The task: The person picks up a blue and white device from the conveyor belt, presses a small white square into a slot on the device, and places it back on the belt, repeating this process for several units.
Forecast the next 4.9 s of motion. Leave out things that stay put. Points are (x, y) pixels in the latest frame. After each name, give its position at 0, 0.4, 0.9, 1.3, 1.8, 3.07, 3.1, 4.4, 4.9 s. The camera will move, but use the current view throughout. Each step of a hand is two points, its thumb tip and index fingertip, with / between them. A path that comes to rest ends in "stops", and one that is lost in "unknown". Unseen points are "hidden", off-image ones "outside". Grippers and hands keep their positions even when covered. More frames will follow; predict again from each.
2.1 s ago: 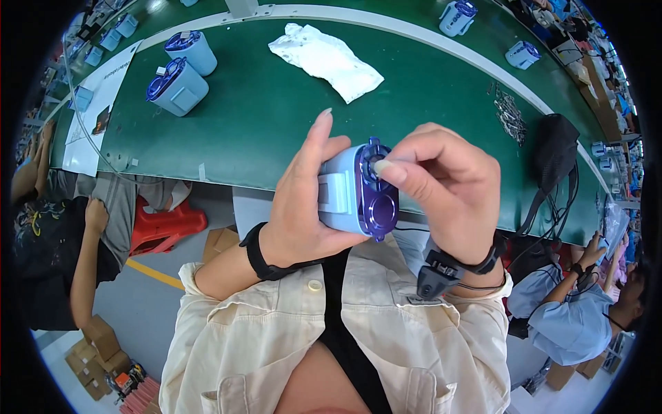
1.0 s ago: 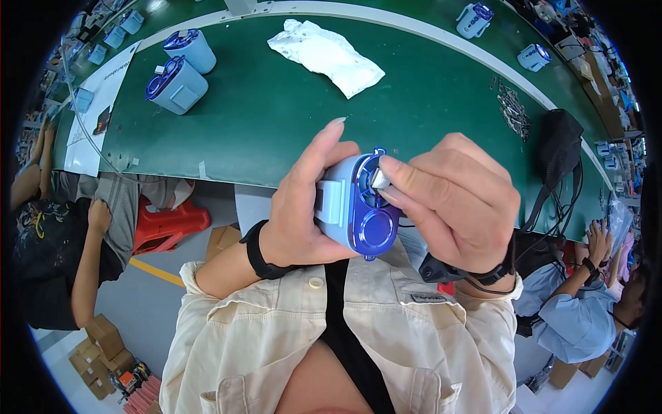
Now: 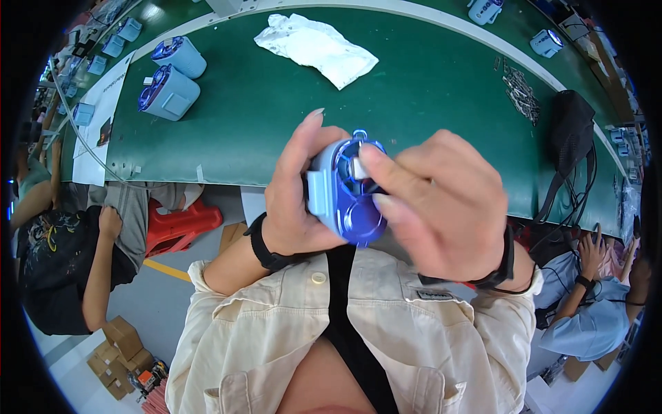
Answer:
light blue device with purple top: (348, 190) (344, 212) (345, 198) (370, 138) outside outside stops
light blue device with purple top: hidden hidden hidden outside outside (367, 184) (367, 185) (353, 196) (352, 202)
left hand: (379, 209)/(317, 110) (380, 229)/(310, 125) (382, 221)/(310, 119) (396, 200)/(330, 85) (368, 175)/(280, 87) (378, 200)/(309, 102) (379, 202)/(309, 102) (378, 208)/(305, 111) (371, 195)/(297, 117)
right hand: (389, 210)/(381, 150) (347, 209)/(322, 119) (366, 166)/(325, 121) (387, 123)/(355, 90) outside (386, 163)/(392, 150) (387, 162)/(391, 153) (374, 162)/(338, 125) (373, 180)/(325, 150)

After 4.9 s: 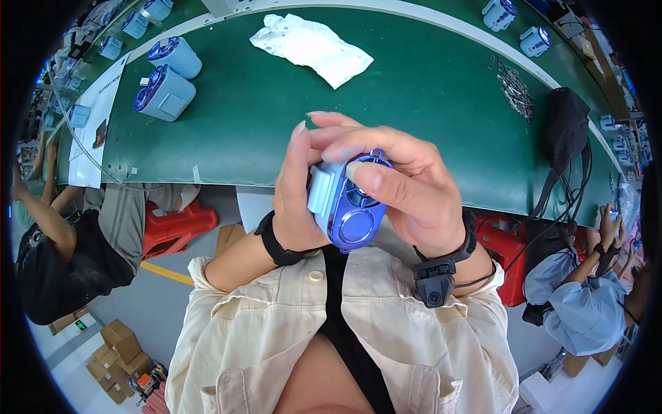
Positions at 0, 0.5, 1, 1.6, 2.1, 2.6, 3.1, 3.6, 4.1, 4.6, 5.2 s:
light blue device with purple top: (349, 202) (339, 186) (332, 175) (330, 181) (337, 185) (345, 194) (321, 182) (288, 150) (301, 167) (320, 138) (498, 23)
white cloth: (313, 49) (313, 49) (313, 49) (313, 49) (313, 49) (313, 49) (313, 49) (331, 43) (333, 51) (326, 56) (326, 56)
left hand: (367, 194)/(294, 117) (369, 187)/(286, 107) (358, 173)/(280, 101) (361, 185)/(276, 102) (371, 190)/(290, 101) (373, 201)/(296, 109) (363, 200)/(268, 101) (332, 165)/(241, 90) (351, 183)/(246, 91) (373, 169)/(255, 88) (366, 157)/(269, 74)
right hand: (370, 179)/(321, 150) (387, 184)/(383, 150) (374, 186)/(366, 159) (336, 154)/(300, 119) (363, 145)/(308, 122) (357, 190)/(319, 123) (362, 172)/(305, 102) (359, 70)/(361, 64) (359, 80)/(366, 68) (319, 197)/(302, 65) (493, 9)/(511, 4)

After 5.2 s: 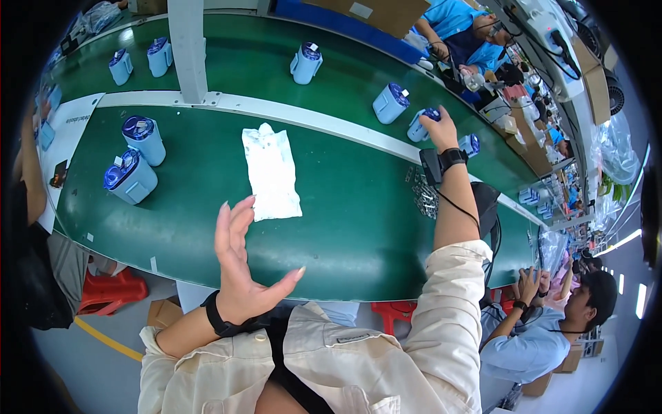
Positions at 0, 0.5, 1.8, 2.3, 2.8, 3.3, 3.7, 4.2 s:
light blue device with purple top: (422, 125) (461, 173) stops
light blue device with purple top: (391, 103) (391, 103) (284, 292) (282, 294) (283, 301) (281, 299) (276, 303) (270, 283)
left hand: (297, 270)/(229, 203) (292, 278)/(233, 214) (298, 302)/(249, 239) (288, 289)/(247, 257) (295, 297)/(250, 255) (289, 293)/(249, 250) (296, 297)/(247, 249) (295, 293)/(233, 231)
right hand: (420, 115)/(438, 105) (382, 116)/(406, 84) (302, 283)/(309, 280) (306, 305)/(308, 294) (298, 305)/(272, 282) (302, 290)/(267, 264) (299, 300)/(259, 263) (298, 322)/(273, 234)

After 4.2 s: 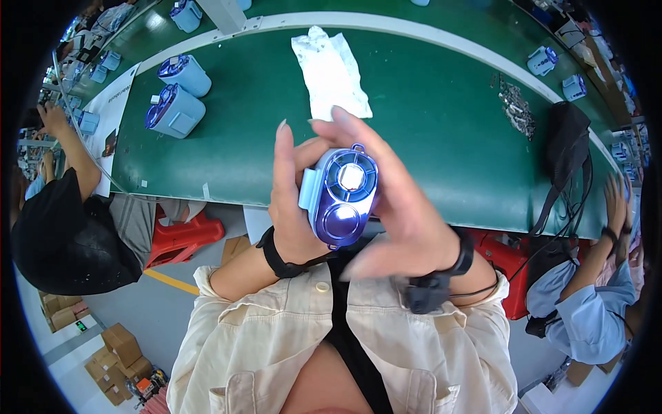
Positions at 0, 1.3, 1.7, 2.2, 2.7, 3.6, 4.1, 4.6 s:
light blue device with purple top: (338, 196) (497, 25) stops
light blue device with purple top: hidden (387, 52) (352, 202) (353, 200) (356, 202) (357, 201) (353, 202) (348, 198)
left hand: (367, 206)/(284, 128) (356, 179)/(275, 101) (371, 243)/(324, 118) (363, 207)/(298, 126) (354, 187)/(311, 141) (367, 191)/(318, 131) (363, 194)/(315, 140) (356, 185)/(305, 131)
right hand: (357, 230)/(332, 125) (396, 61)/outside (389, 206)/(352, 137) (381, 194)/(385, 179) (383, 204)/(384, 187) (377, 176)/(339, 145) (378, 167)/(329, 147) (370, 160)/(326, 127)

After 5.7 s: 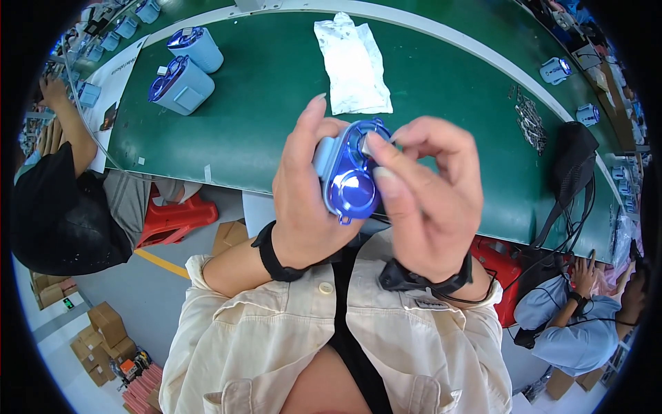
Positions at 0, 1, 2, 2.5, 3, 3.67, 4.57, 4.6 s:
light blue device with purple top: (350, 171) (358, 187) (348, 175) (349, 180) (359, 177) (515, 39) (544, 30) (544, 30)
light blue device with purple top: hidden hidden outside outside outside outside (375, 185) (372, 190)
left hand: (367, 173)/(311, 98) (375, 198)/(317, 110) (389, 196)/(329, 134) (380, 202)/(365, 166) (386, 206)/(373, 166) (361, 171)/(285, 104) (384, 259)/(366, 107) (382, 259)/(365, 112)
right hand: (379, 176)/(381, 140) (392, 153)/(344, 131) (329, 257)/(370, 95) (326, 236)/(366, 92) (330, 233)/(369, 94) (505, 24)/(536, 28) (412, 221)/(386, 117) (415, 219)/(392, 124)

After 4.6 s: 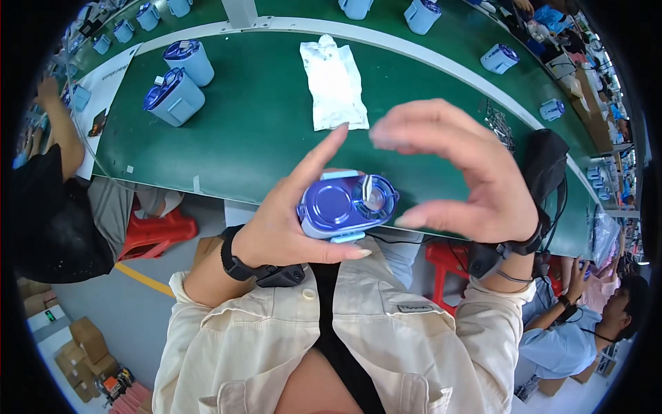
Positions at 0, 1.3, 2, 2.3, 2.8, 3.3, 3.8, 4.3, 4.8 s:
light blue device with purple top: (348, 205) (336, 213) (329, 203) (327, 188) (339, 216) (338, 213) (337, 203) (340, 78) (367, 7)
left hand: (359, 264)/(341, 132) (350, 207)/(295, 147) (341, 192)/(290, 142) (342, 189)/(295, 124) (367, 230)/(315, 135) (357, 221)/(305, 137) (360, 211)/(302, 134) (356, 180)/(268, 104) (343, 181)/(282, 108)
right hand: (387, 226)/(365, 143) (374, 215)/(384, 191) (375, 210)/(379, 185) (372, 200)/(372, 166) (368, 209)/(333, 179) (395, 177)/(339, 157) (362, 185)/(331, 146) (324, 105)/(341, 34) outside

